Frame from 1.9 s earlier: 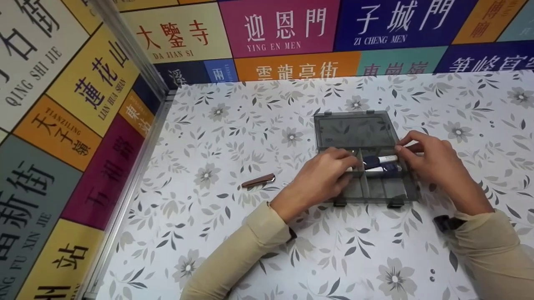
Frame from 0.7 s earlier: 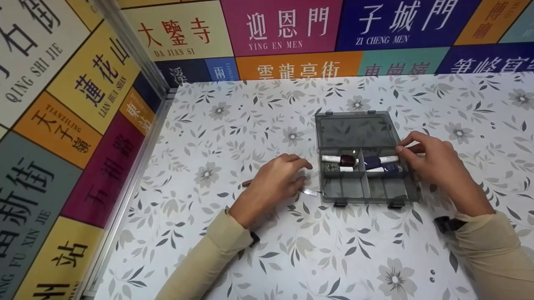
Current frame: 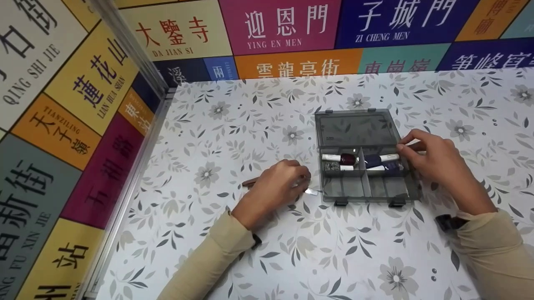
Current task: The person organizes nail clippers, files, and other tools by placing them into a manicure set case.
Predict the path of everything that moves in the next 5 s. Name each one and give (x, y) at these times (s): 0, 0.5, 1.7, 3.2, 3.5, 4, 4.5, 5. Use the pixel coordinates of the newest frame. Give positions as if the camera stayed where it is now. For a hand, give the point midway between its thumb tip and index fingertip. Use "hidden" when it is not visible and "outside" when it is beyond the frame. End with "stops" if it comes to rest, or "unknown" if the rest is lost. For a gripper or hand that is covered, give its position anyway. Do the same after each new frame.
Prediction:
left hand: (312, 178) (308, 177) (309, 176) (335, 178) (337, 181) (336, 181) (326, 174) (310, 168)

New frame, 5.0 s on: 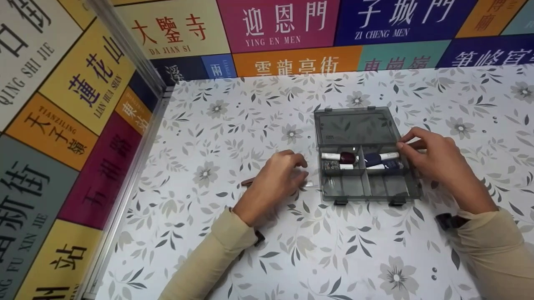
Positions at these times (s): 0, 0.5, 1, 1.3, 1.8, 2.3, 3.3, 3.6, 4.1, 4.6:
slim silver manicure tool: (307, 184) (307, 183) (307, 182) (307, 181) (307, 180) (307, 180) (318, 175) hidden hidden hidden
left hand: (310, 167) (309, 173) (306, 174) (307, 175) (306, 173) (306, 171) (324, 168) (330, 174) (335, 177) (337, 178)

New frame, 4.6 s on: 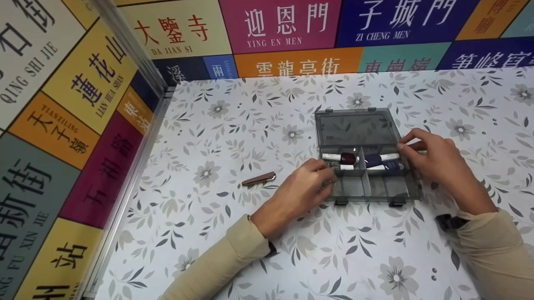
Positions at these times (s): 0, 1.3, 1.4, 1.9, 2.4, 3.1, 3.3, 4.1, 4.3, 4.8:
flat metal nail file: hidden hidden hidden (306, 183) (306, 181) (305, 181) (306, 182) (313, 175) stops
left hand: (338, 179) (317, 181) (315, 180) (309, 180) (302, 182) (303, 181) (306, 179) (312, 172) (314, 171) (317, 171)

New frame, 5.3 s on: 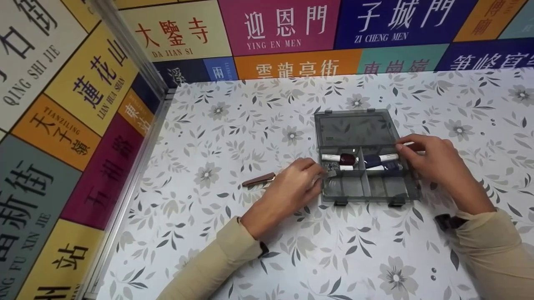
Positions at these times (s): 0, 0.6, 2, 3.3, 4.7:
flat metal nail file: (326, 175) (341, 174) hidden hidden hidden
brown nail clipper: (259, 180) (259, 180) (259, 180) hidden (274, 177)
left hand: (325, 173) (337, 173) (336, 173) (289, 170) (282, 178)

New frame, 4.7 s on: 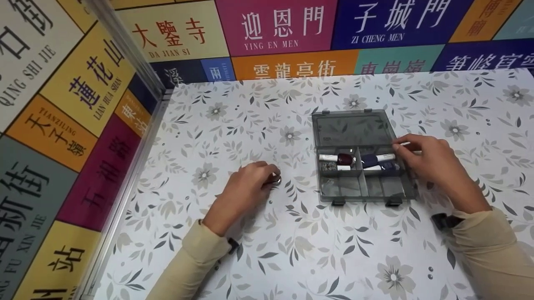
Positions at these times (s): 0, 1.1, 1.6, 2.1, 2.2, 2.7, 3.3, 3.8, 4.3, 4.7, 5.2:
brown nail clipper: (272, 178) (310, 172) (323, 172) (337, 171) (340, 170) (355, 173) (377, 176) (392, 178) (401, 180) (403, 185) (402, 190)
left hand: (279, 178) (316, 169) (330, 169) (339, 167) (342, 166) (360, 167) (381, 172) (397, 174) (405, 175) (408, 181) (408, 180)

